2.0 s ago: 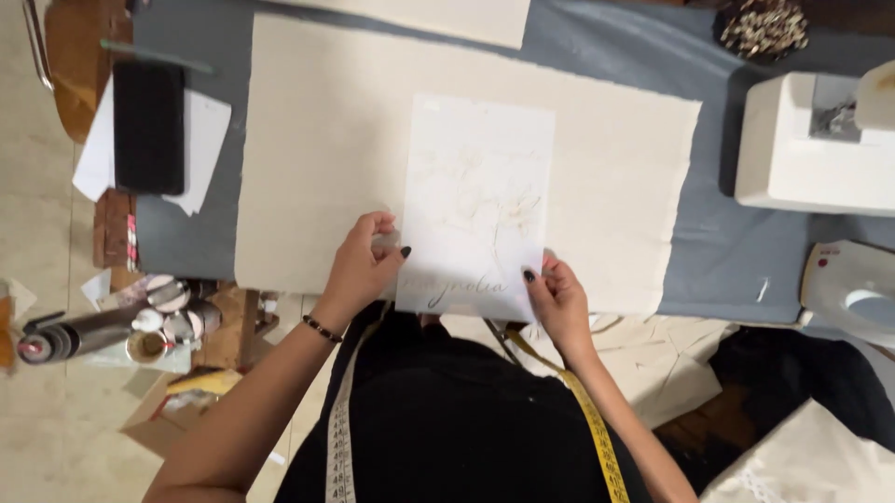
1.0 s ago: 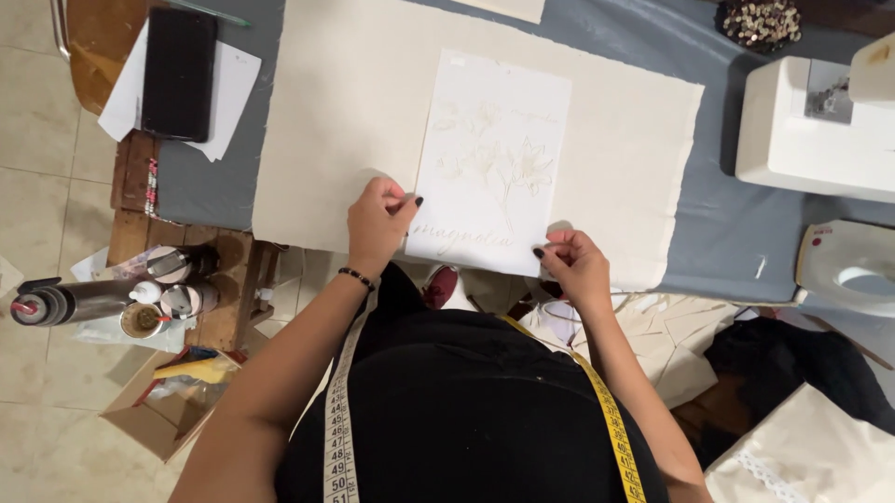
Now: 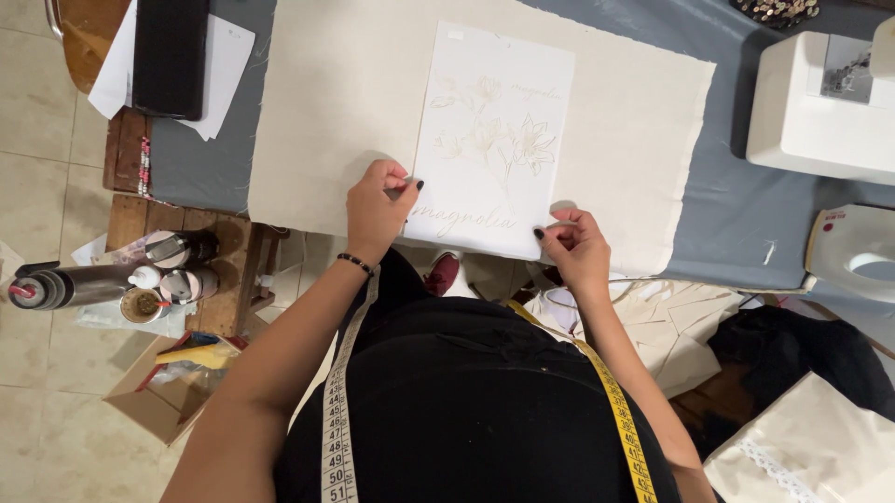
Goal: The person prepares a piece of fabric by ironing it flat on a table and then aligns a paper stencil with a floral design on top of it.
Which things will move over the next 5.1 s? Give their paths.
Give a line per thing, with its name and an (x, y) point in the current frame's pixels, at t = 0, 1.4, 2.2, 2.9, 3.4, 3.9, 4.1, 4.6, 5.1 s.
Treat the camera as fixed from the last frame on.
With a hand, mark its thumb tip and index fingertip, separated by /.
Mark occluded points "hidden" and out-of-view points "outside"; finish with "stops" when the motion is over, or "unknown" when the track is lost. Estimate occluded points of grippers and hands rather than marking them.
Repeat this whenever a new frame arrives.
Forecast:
white floral paper stencil: (491, 136) (492, 138) (493, 142) (487, 149) (473, 139) stops
left hand: (419, 185)/(404, 180) (419, 185)/(406, 184) (418, 188)/(404, 182) (431, 211)/(416, 171) (433, 216)/(422, 176) (429, 219)/(422, 178) (432, 222)/(423, 179) (435, 231)/(422, 179) (436, 231)/(422, 179)
right hand: (538, 234)/(555, 219) (537, 233)/(559, 220) (536, 236)/(557, 220) (536, 213)/(554, 185) (553, 192)/(565, 171) (552, 213)/(569, 195) stops

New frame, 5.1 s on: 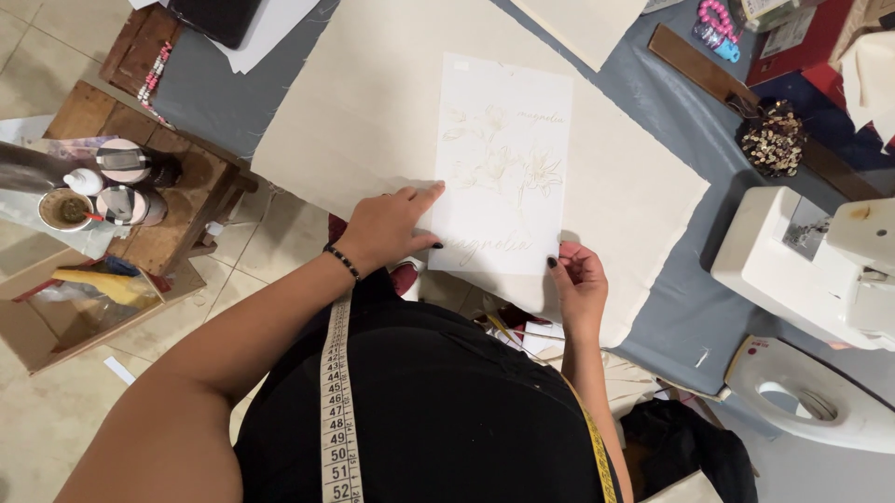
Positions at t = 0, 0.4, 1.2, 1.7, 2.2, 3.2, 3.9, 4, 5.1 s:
white floral paper stencil: (501, 165) (494, 166) (466, 178) (495, 163) (497, 171) (501, 164) (500, 167) (500, 167) (513, 182)
left hand: (437, 241)/(440, 187) (434, 259)/(436, 207) (446, 290)/(468, 261) (427, 260)/(442, 217) (422, 254)/(438, 210) (420, 254)/(437, 207) (418, 252)/(436, 208) (417, 251)/(435, 208) (423, 228)/(441, 186)
right hand: (548, 259)/(562, 246) (552, 255)/(561, 243) (573, 204)/(572, 185) (557, 246)/(566, 237) (546, 256)/(556, 246) (542, 256)/(556, 244) (541, 258)/(555, 245) (541, 258)/(555, 245) (517, 280)/(534, 271)

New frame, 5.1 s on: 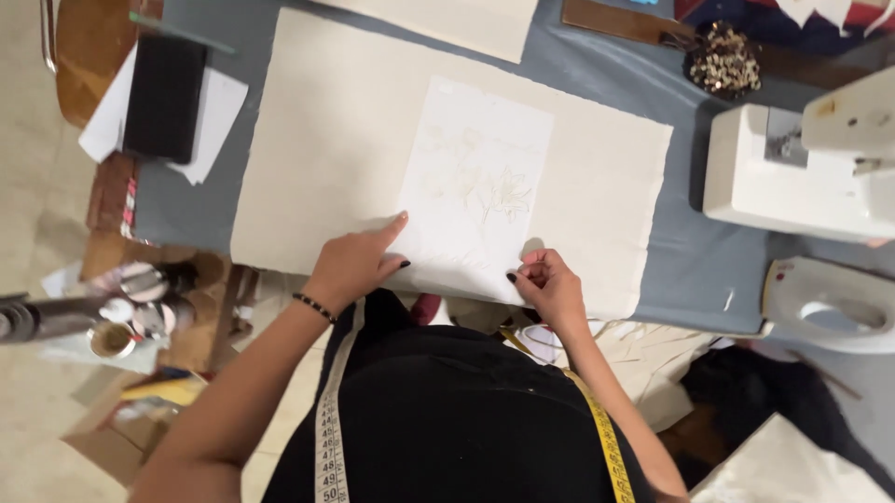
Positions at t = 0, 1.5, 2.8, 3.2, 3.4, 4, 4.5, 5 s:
white floral paper stencil: (471, 190) (453, 194) stops
left hand: (399, 261)/(405, 217) (410, 297)/(416, 254) (428, 271)/(429, 230) (401, 232)/(379, 172) (401, 227)/(379, 171) (406, 252)/(379, 172) stops
right hand: (509, 279)/(523, 265) (532, 254)/(541, 241) (493, 288)/(501, 247) (496, 286)/(502, 248) (496, 285)/(502, 250) (497, 284)/(504, 250) (497, 283)/(504, 250) (420, 219)/(410, 184)

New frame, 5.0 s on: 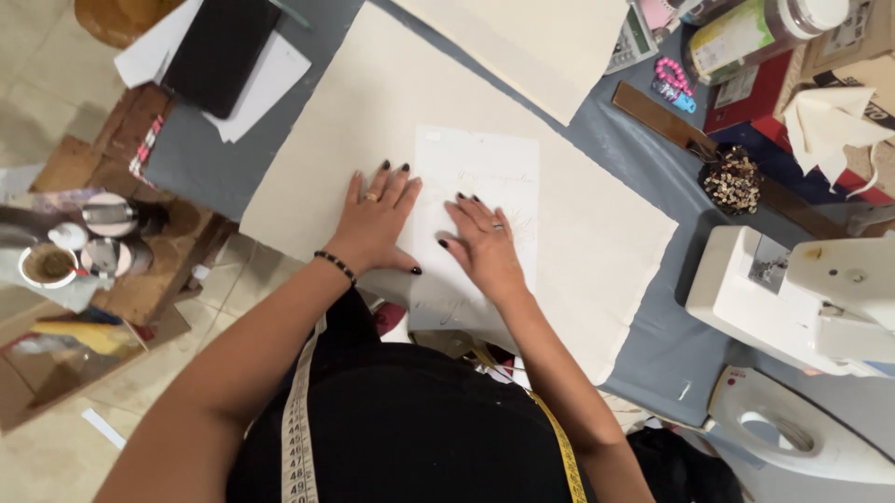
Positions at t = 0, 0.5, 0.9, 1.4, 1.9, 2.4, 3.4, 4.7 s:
white floral paper stencil: (475, 228) (477, 222) (477, 222) (477, 222) (477, 222) (477, 222) (483, 208) (482, 209)
left hand: (417, 270)/(415, 184) (420, 271)/(420, 184) (421, 247)/(416, 162) (357, 75)/(318, 48) (340, 51)/(328, 53) (379, 108)/(367, 78) (431, 308)/(431, 248) (430, 309)/(430, 249)
right hand: (444, 241)/(446, 205) (562, 292)/(579, 274) (618, 340)/(641, 333) (645, 264)/(656, 268) (659, 239)/(667, 247) (655, 241)/(676, 238) (523, 301)/(547, 284) (527, 302)/(549, 287)

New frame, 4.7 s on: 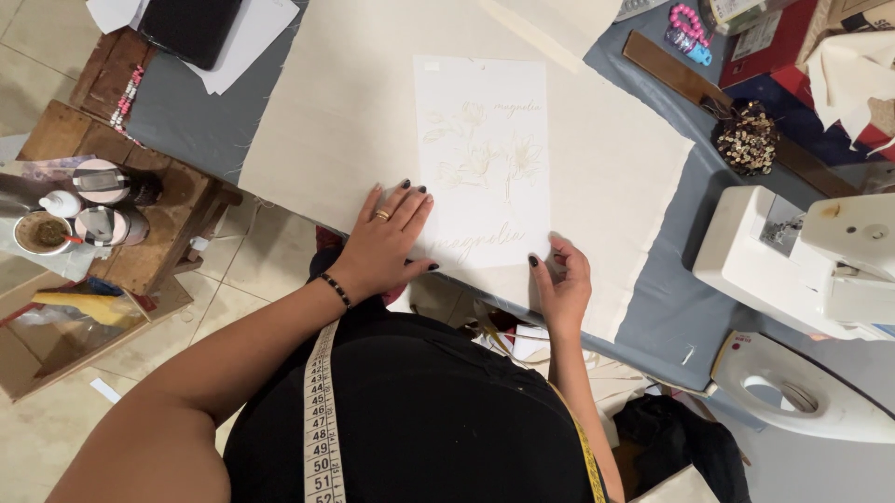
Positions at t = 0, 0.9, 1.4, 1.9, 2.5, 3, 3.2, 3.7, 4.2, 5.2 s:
left hand: (431, 265)/(430, 202) (430, 265)/(432, 210) (433, 260)/(429, 205) (427, 257)/(424, 204) (423, 244)/(418, 189) (417, 216)/(423, 163) (417, 216)/(423, 163) (417, 216)/(422, 163) (415, 219)/(417, 163) (422, 253)/(415, 195)
right hand: (530, 258)/(553, 243) (535, 256)/(552, 244) (530, 259)/(545, 250) (527, 259)/(544, 250) (521, 263)/(537, 252) (507, 278)/(521, 265) (506, 277)/(519, 264) (507, 278)/(517, 265) (508, 278)/(517, 265) (515, 259)/(528, 235)

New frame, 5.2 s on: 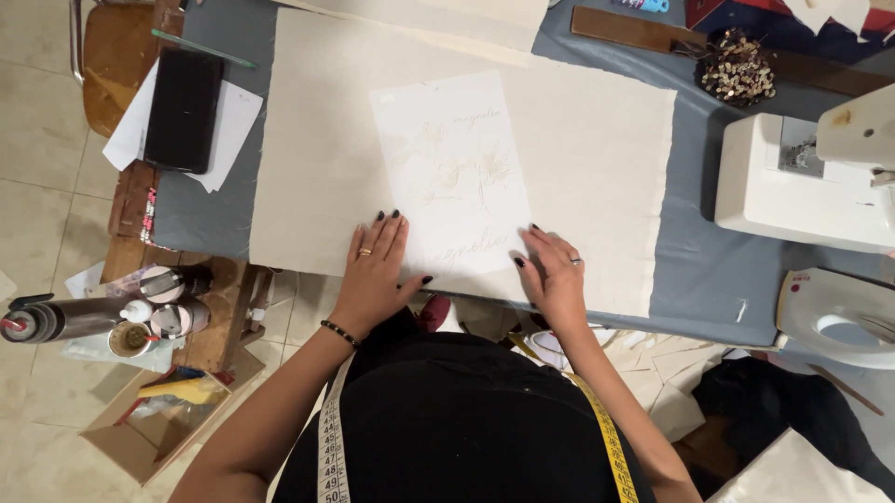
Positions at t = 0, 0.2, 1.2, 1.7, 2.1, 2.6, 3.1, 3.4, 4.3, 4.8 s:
left hand: (428, 275)/(406, 224) (426, 280)/(409, 228) (420, 292)/(414, 243) (421, 290)/(416, 243) (420, 290)/(419, 244) (419, 285)/(417, 245) (419, 281)/(416, 240) (421, 276)/(416, 235) (422, 276)/(412, 236) (417, 267)/(413, 232)
right hand: (516, 258)/(522, 232) (519, 272)/(525, 245) (524, 282)/(526, 262) (521, 286)/(520, 262) (525, 283)/(524, 264) (524, 284)/(524, 264) (519, 283)/(521, 259) (515, 283)/(521, 253) (516, 287)/(518, 261) (516, 288)/(518, 261)

